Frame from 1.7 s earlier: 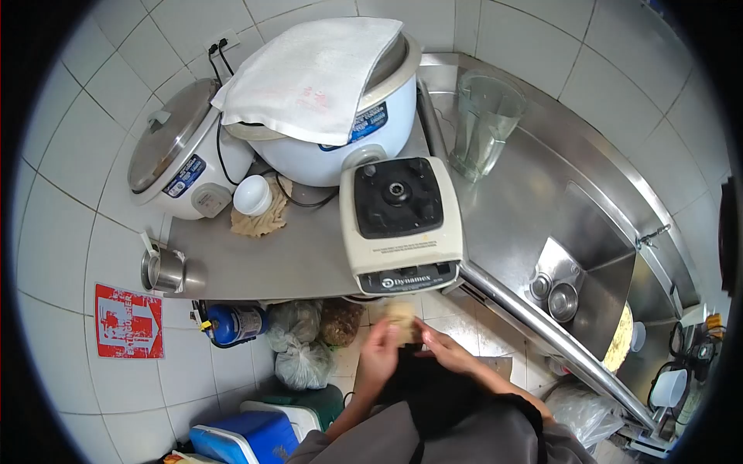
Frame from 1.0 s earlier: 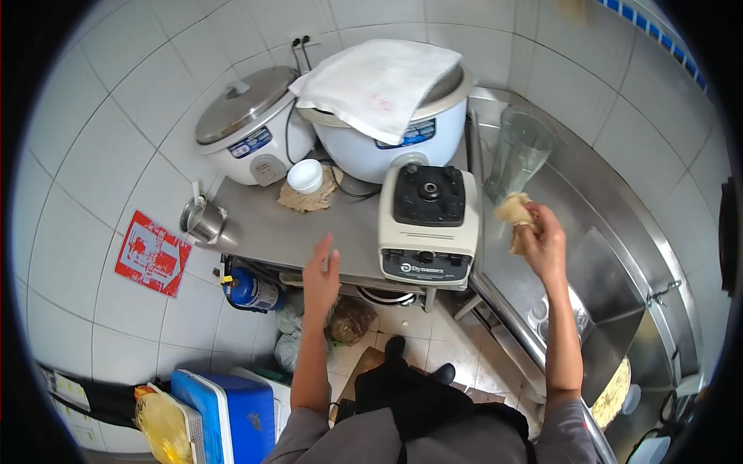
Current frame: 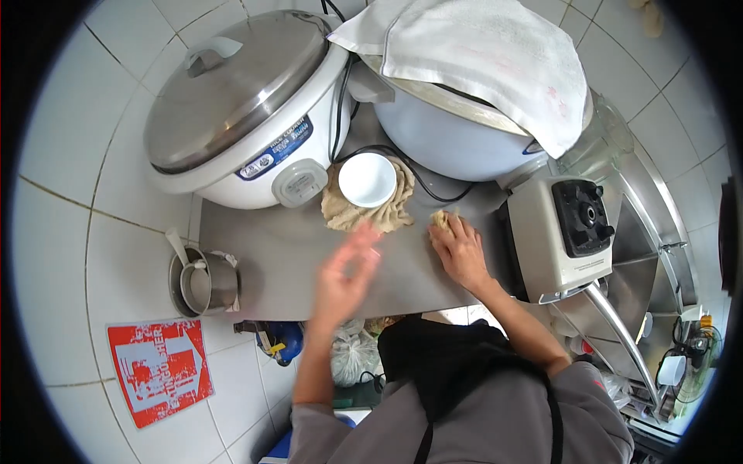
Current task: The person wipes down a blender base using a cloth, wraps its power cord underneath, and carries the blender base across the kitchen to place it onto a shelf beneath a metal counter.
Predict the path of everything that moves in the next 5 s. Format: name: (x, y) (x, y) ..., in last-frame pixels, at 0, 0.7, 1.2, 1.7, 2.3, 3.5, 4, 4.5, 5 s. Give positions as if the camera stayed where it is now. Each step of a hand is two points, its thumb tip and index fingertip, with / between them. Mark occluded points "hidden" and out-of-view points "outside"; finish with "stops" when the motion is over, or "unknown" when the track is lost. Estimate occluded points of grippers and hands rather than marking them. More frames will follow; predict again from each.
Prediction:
tan wiping cloth: (443, 223) (454, 229) (463, 232) (464, 233) (466, 235) (567, 232) (618, 240) (608, 237) (597, 187)
black power cord with plug: (341, 116) (341, 116) (321, 98) (367, 74) (319, 233) (348, 278) (382, 284) (405, 280) (405, 280)
left hand: (371, 254)/(370, 230) outside outside outside (64, 104)/(83, 76) (414, 238)/(408, 220) (461, 262)/(459, 239) (547, 271)/(541, 237) (538, 277)/(531, 245)
right hand: (436, 244)/(438, 228) (437, 257)/(435, 233) (439, 257)/(439, 232) (441, 256)/(440, 231) (443, 259)/(442, 236) (549, 271)/(546, 251) (615, 268)/(617, 251) (622, 235)/(619, 227) (597, 199)/(597, 187)

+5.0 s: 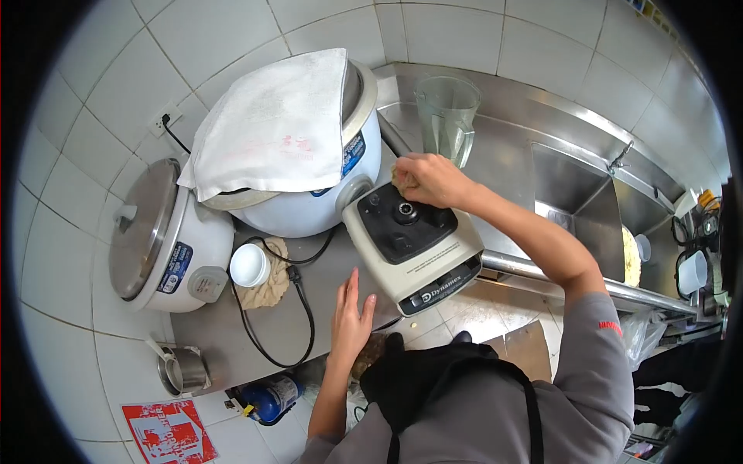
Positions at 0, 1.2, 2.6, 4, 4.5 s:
tan wiping cloth: (401, 177) (379, 188) (358, 208) (369, 201) (380, 268)
left hand: (373, 295)/(354, 269) (359, 213)/(349, 181) (350, 211)/(342, 206) (380, 205)/(367, 184) (404, 305)/(397, 290)
right hand: (406, 189)/(403, 177) (371, 194)/(363, 190) (515, 191)/(510, 185) (522, 220)/(518, 213) (489, 264)/(484, 262)

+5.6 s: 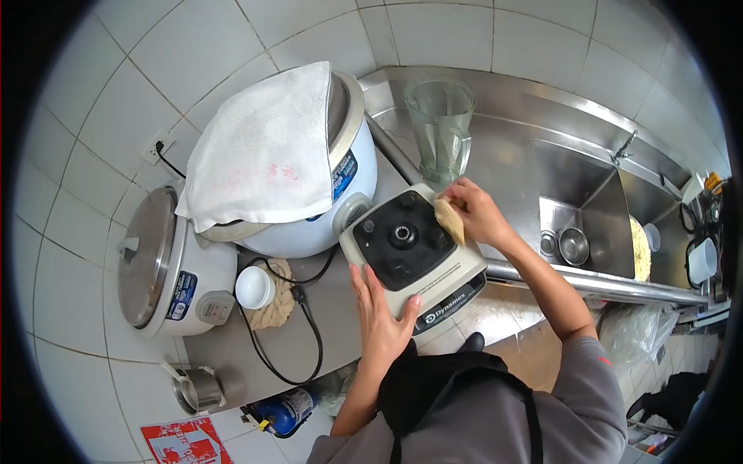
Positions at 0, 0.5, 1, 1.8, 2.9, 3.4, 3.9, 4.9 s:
tan wiping cloth: (449, 219) (450, 217) (439, 212) (468, 256) (326, 272) (362, 284) (370, 310) (425, 332)
right hand: (448, 213)/(443, 204) (440, 221)/(436, 205) (433, 191)/(431, 190) (473, 263)/(465, 240) (330, 271)/(321, 260) (345, 320)/(326, 307) (487, 231)/(464, 233) (441, 336)/(447, 329)

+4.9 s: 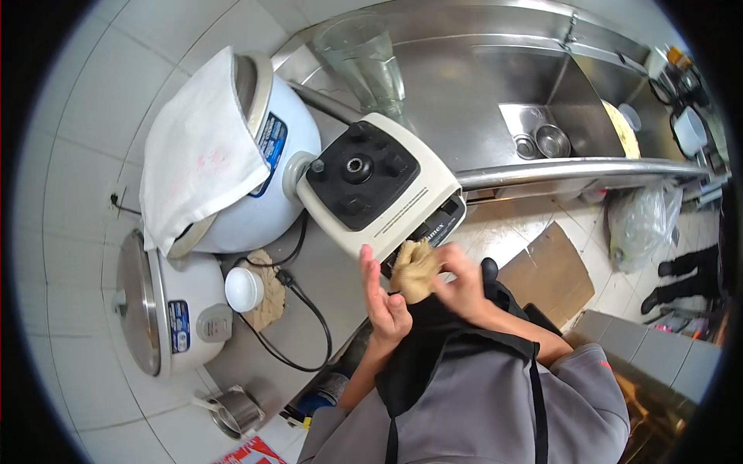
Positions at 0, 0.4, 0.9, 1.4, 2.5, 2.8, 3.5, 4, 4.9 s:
cream and black blender base: (381, 191) (381, 191) (381, 191) (381, 191) (381, 191) (381, 191) (384, 200) (369, 210) (368, 217)
tan wiping cloth: (413, 269) (442, 211) (455, 235) (444, 224) (413, 272) (453, 230) (422, 282) (422, 141) (390, 111)
left hand: (393, 293)/(366, 257) (394, 272)/(373, 240) (391, 274)/(373, 241) (391, 280)/(369, 240) (386, 295)/(368, 241) (384, 292)/(356, 243) (383, 290)/(348, 244) (336, 270)/(340, 250) (342, 280)/(346, 263)
right hand: (434, 268)/(436, 257) (452, 206)/(456, 196) (461, 228)/(460, 216) (444, 240)/(452, 224) (424, 276)/(427, 265) (445, 244)/(449, 227) (411, 299)/(410, 300) (426, 142)/(402, 157) (391, 122)/(391, 124)

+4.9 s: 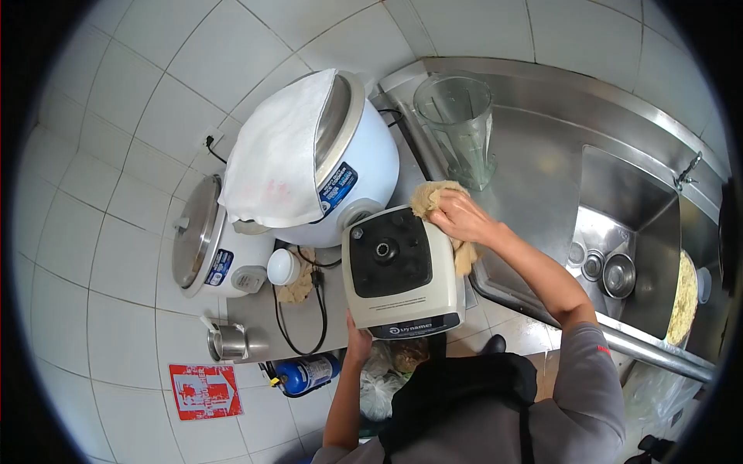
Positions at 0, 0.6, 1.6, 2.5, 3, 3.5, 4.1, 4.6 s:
cream and black blender base: (401, 273) (401, 275) (390, 284) (451, 291) (381, 285) (325, 310) (303, 314) (304, 312)
tan wiping cloth: (442, 211) (449, 221) (425, 248) (554, 317) (475, 336) (389, 305) (376, 304) (395, 308)
left hand: (347, 312)/(362, 299) (362, 317)/(362, 301) (351, 337)/(348, 312) (347, 306)/(369, 288) (292, 291)/(310, 268) unknown
right hand: (435, 224)/(439, 222) (440, 253)/(441, 251) (413, 237)/(418, 239) (523, 281)/(524, 270) (441, 284)/(449, 267) (372, 302)/(378, 283) (358, 307)/(362, 285) (387, 325)/(400, 321)

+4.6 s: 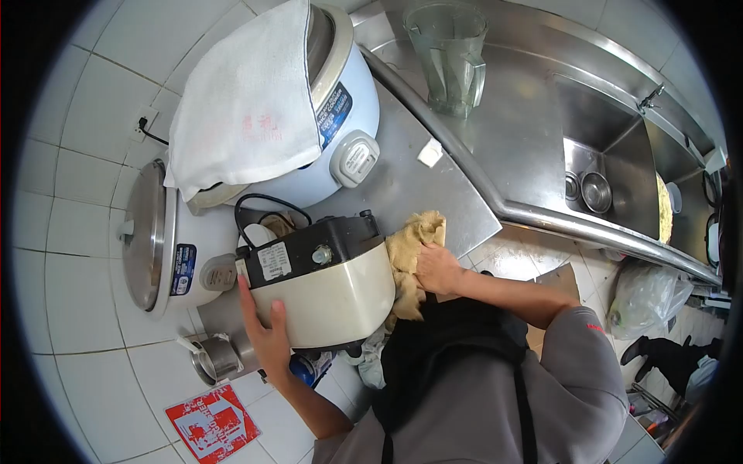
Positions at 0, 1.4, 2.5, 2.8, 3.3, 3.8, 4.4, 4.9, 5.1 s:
cream and black blender base: (319, 287) (311, 281) (310, 282) (319, 292) (311, 286) (314, 287) (313, 282) (309, 280) (304, 281)
tan wiping cloth: (412, 255) (417, 107) (357, 286) (374, 343) (332, 327) (350, 310) (382, 318) (365, 313) (356, 328)
left hand: (278, 299)/(242, 277) (278, 300)/(239, 277) (278, 289)/(240, 260) (287, 295)/(249, 260) (279, 287)/(247, 257) (280, 288)/(247, 257) (278, 283)/(246, 251) stops
right hand: (410, 276)/(421, 269) (407, 119)/(409, 114) (370, 325)/(362, 313) (403, 360)/(383, 359) (348, 327)/(329, 318) (366, 341)/(351, 336) (393, 303)/(377, 300) (375, 314)/(354, 312) (379, 337)/(356, 335)

